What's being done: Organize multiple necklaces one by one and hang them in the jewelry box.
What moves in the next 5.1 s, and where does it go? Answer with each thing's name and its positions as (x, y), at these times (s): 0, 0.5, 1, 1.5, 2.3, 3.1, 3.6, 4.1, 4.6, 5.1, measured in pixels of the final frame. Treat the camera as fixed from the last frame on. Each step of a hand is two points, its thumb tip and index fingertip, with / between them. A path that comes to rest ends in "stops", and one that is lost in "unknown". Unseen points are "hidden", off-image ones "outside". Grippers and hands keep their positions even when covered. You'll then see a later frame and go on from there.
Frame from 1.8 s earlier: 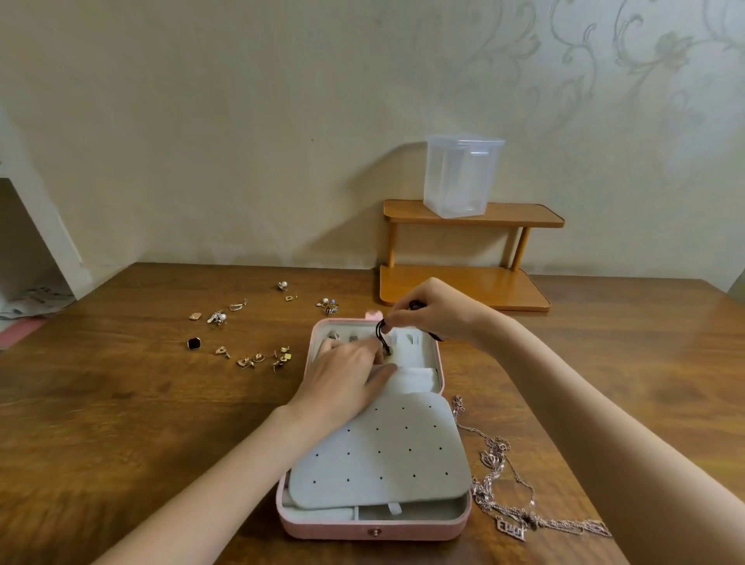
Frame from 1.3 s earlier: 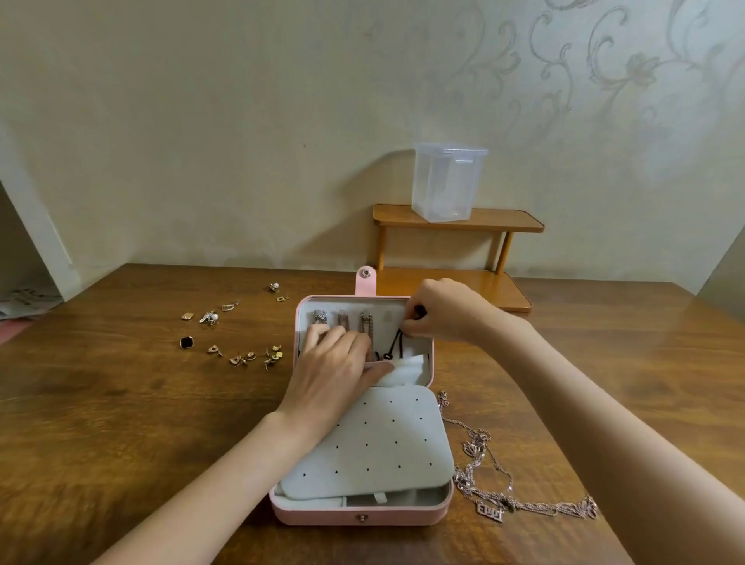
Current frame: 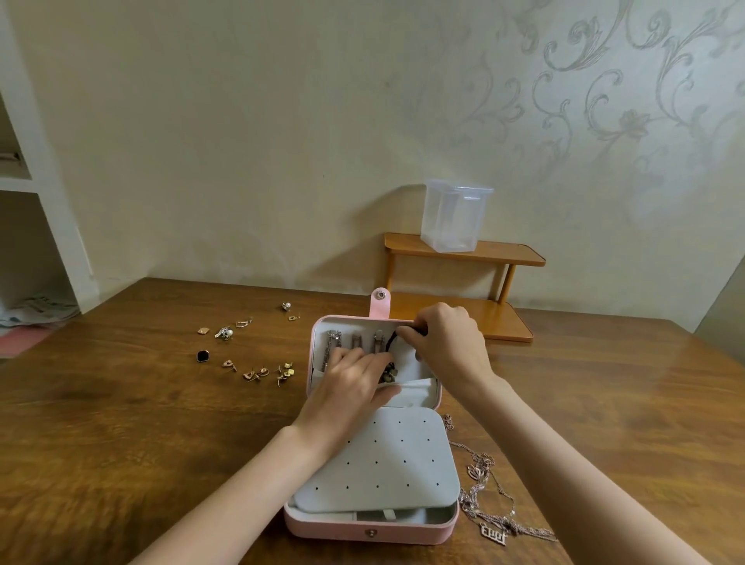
black cord necklace: (390, 355) (394, 357) (397, 352) (397, 343) (393, 353) (400, 345) (396, 346) (405, 340) (398, 360) (387, 359)
left hand: (399, 381)/(388, 361) (399, 385)/(388, 380) (390, 381)/(383, 385) (390, 392)/(406, 342) (399, 398)/(392, 333) (396, 384)/(396, 337) (396, 382)/(411, 347) (395, 392)/(408, 347) (388, 400)/(393, 345) (399, 371)/(395, 335)
right hand: (397, 321)/(413, 334) (402, 322)/(412, 340) (411, 370)/(398, 384) (418, 396)/(409, 386) (389, 325)/(402, 315) (415, 328)/(417, 321) (388, 326)/(390, 328) (416, 306)/(418, 311) (410, 369)/(403, 365) (386, 343)/(398, 344)

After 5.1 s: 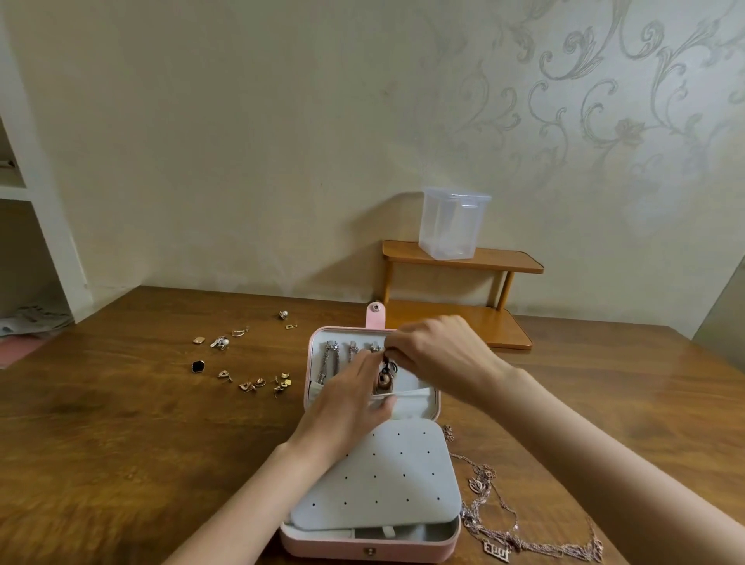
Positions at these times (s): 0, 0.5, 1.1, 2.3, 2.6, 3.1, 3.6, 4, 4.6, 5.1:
pink jewelry box: (372, 448) (374, 448) (375, 450) (373, 463) (371, 467) (369, 470) (368, 470) (368, 473) (368, 464) (379, 449)
black cord necklace: (387, 369) (391, 364) (394, 361) (396, 388) (390, 389) (394, 403) (395, 398) (405, 396) (406, 380) (405, 375)
left hand: (398, 382)/(394, 344) (393, 412)/(390, 355) (400, 411)/(404, 352) (398, 401)/(398, 391) (395, 400)/(400, 388) (396, 403)/(394, 402) (406, 412)/(407, 375) (399, 406)/(399, 402) (400, 404)/(395, 405) (394, 403)/(406, 397)
right hand: (385, 354)/(397, 354) (381, 339)/(394, 324) (397, 335)/(404, 326) (411, 384)/(408, 387) (398, 395)/(397, 395) (398, 400)/(391, 397) (405, 393)/(397, 401) (424, 387)/(409, 373) (411, 352)/(423, 346) (408, 331)/(404, 333)

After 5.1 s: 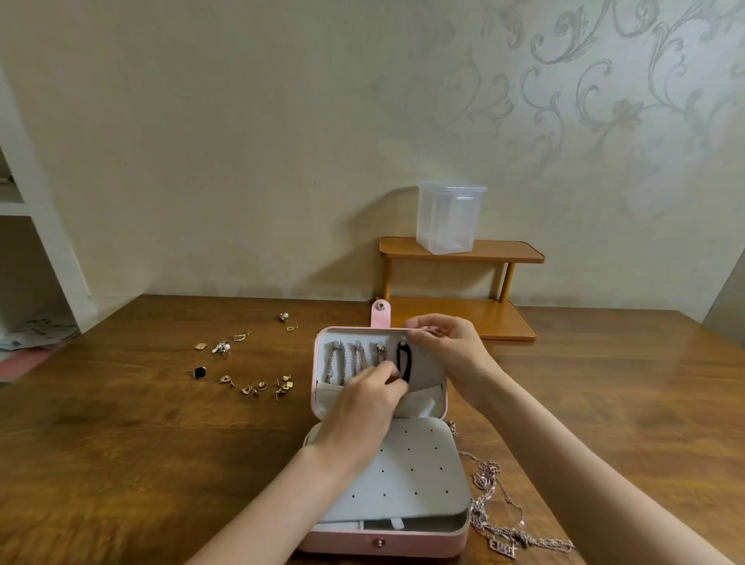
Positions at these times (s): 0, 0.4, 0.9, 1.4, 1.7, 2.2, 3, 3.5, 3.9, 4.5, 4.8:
thin silver chain necklace: (484, 478) (484, 478) (484, 478) (484, 478) (483, 490) (504, 399) (534, 289) (475, 293) (407, 280) (411, 303) (455, 310)
left hand: (394, 401)/(406, 395) (401, 374)/(396, 348) (406, 401)/(417, 380) (413, 387)/(426, 374) (453, 400)/(465, 400) (520, 381)/(536, 380) (495, 351)/(507, 359) (394, 298)/(400, 306) (351, 194)/(351, 192) (409, 220)/(407, 225) (356, 311)/(362, 311)
right hand: (405, 328)/(402, 331) (406, 327)/(402, 329) (407, 350)/(393, 348) (496, 457)/(492, 455) (477, 482)/(470, 472) (516, 336)/(513, 342) (609, 204)/(611, 197) (571, 268)/(566, 264) (457, 363)/(449, 362) (404, 234)/(382, 245) (417, 214)/(400, 238)

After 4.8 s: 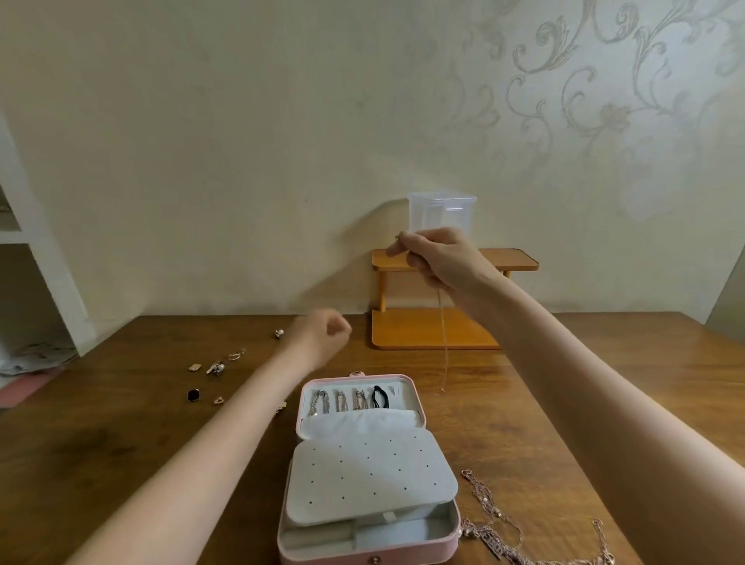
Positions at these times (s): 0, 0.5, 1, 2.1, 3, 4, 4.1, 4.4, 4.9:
thin silver chain necklace: (443, 326) (430, 319) (418, 315) (430, 342) (411, 362) (421, 377) (413, 381) (412, 385) (419, 402)
left hand: (348, 328)/(354, 328) (354, 360)/(360, 372) (351, 338)/(366, 338) (414, 351)/(387, 336) (402, 353)/(386, 347) (406, 354)/(398, 331) (400, 359)/(397, 332) (390, 360)/(392, 333) (395, 358)/(393, 334)
right hand: (401, 230)/(385, 255) (406, 220)/(391, 240) (392, 221)/(378, 241) (436, 277)/(421, 302) (411, 308)/(394, 326) (429, 354)/(427, 354) (419, 357)/(414, 353) (406, 367)/(409, 367) (438, 381)/(429, 383)

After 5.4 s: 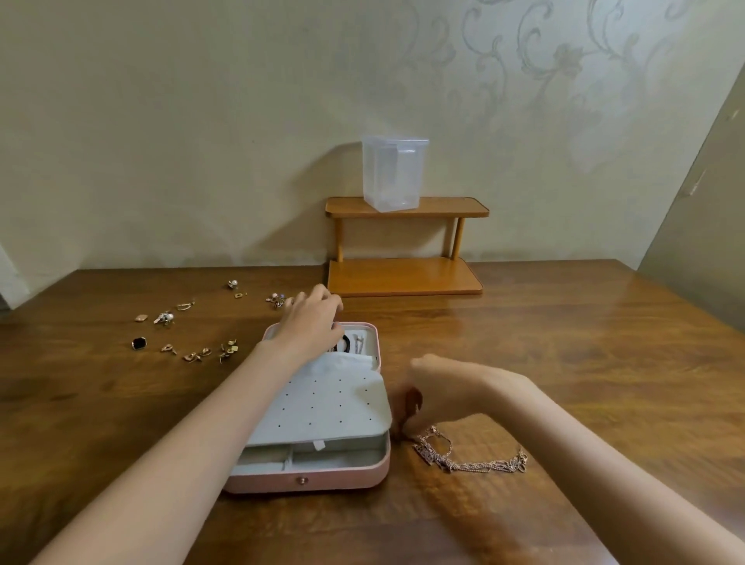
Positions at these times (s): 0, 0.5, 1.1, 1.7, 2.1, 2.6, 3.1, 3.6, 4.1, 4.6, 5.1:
silver necklace with letter pendant: (462, 464) (433, 345) (443, 343) (445, 370) (448, 375) (445, 381) (445, 383) (440, 370) (435, 383) (432, 348) (430, 350)
left hand: (338, 318)/(341, 306) (434, 331)/(450, 329) (436, 343)/(449, 329) (449, 349)/(452, 346) (444, 348)/(447, 348) (441, 351)/(445, 352) (446, 348)/(443, 346) (435, 339)/(431, 338) (431, 355)/(432, 351) (442, 326)/(433, 330) (442, 327)/(440, 325)
right hand: (402, 430)/(395, 422) (432, 287)/(430, 298) (457, 293)/(455, 296) (460, 365)/(452, 361) (448, 348)/(449, 354) (445, 349)/(448, 359) (439, 351)/(443, 360) (436, 335)/(449, 341) (433, 358)/(438, 365) (431, 325)/(439, 334) (429, 324)/(425, 335)

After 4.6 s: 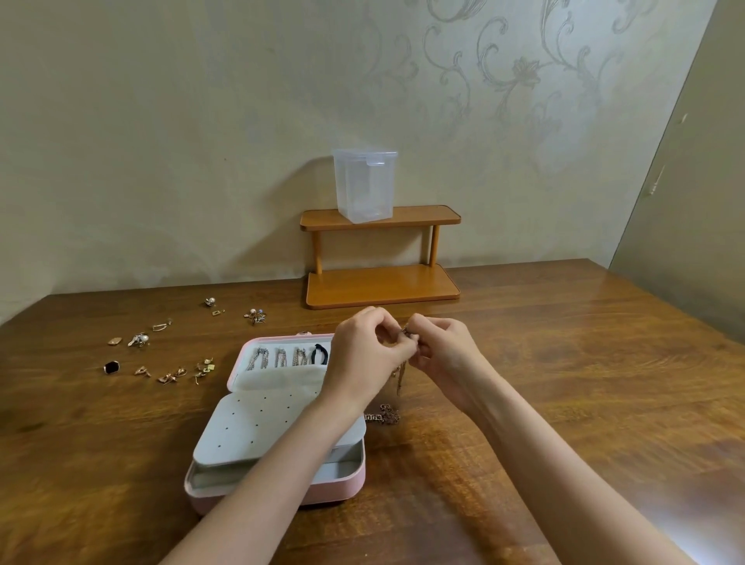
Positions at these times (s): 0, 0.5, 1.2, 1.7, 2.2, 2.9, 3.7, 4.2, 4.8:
silver necklace with letter pendant: (403, 355) (400, 358) (401, 349) (406, 353) (402, 356) (405, 325) (415, 327) stops
left hand: (413, 333)/(404, 337) (412, 334)/(410, 332) (397, 317)/(394, 327) (402, 317)/(391, 297) (400, 311)/(406, 308) (397, 303)/(410, 314) (395, 308)/(388, 312) (408, 320)/(424, 341) (377, 287)/(386, 288)
right hand: (403, 332)/(410, 341) (398, 332)/(396, 343) (398, 322)/(396, 330) (402, 328)/(408, 334) (394, 326)/(396, 338) (407, 311)/(410, 315) (426, 299)/(430, 297) (421, 294)/(430, 283) (412, 315)/(409, 306)

